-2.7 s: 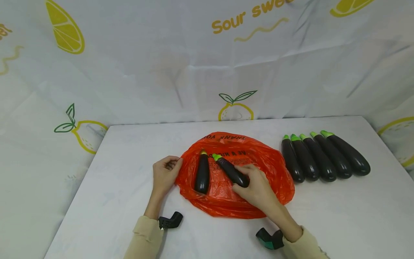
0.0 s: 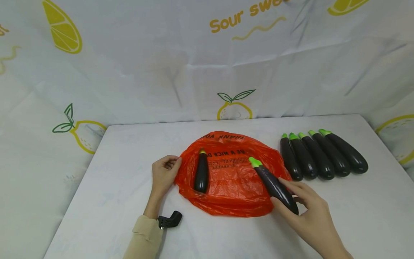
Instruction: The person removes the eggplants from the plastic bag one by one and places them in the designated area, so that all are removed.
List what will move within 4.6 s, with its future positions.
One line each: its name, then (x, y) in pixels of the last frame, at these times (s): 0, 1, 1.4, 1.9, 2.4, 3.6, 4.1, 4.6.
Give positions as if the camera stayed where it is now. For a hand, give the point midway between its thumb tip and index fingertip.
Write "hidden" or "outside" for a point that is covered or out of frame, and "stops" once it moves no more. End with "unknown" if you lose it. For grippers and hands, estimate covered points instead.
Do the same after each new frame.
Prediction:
dark purple eggplant with green stem: (274, 186) (317, 207) (324, 212) (327, 216) (325, 213) stops
right hand: (279, 191) (325, 213) (331, 219) (335, 224) (334, 223) (332, 217) (332, 215) (334, 213)

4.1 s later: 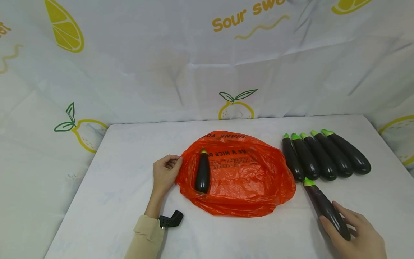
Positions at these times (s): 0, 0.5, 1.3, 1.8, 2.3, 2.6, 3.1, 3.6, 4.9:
right hand: (334, 216) (336, 214) (326, 203) (308, 198) (289, 192) (281, 190) (260, 186) (228, 179) (207, 177)

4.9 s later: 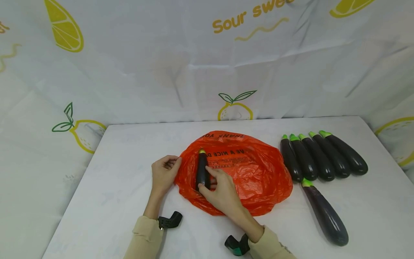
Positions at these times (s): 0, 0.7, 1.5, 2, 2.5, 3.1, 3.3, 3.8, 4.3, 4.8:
dark purple eggplant with green stem: (202, 172) (215, 171) (223, 174) (226, 173) (233, 175) (244, 180) (250, 183) (261, 186) (279, 189) (304, 193)
right hand: (206, 178) (221, 177) (231, 178) (234, 177) (240, 179) (252, 185) (258, 187) (269, 192) (288, 197) (312, 200)

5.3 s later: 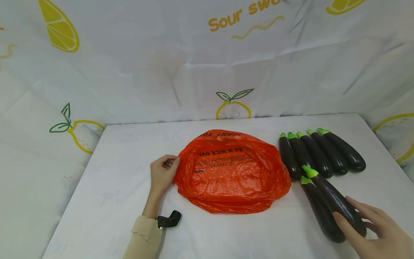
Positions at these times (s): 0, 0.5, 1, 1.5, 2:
dark purple eggplant with green stem: (334, 200) (350, 209) (348, 211) (344, 208) (343, 207)
right hand: (349, 208) (368, 219) (366, 220) (362, 218) (359, 216)

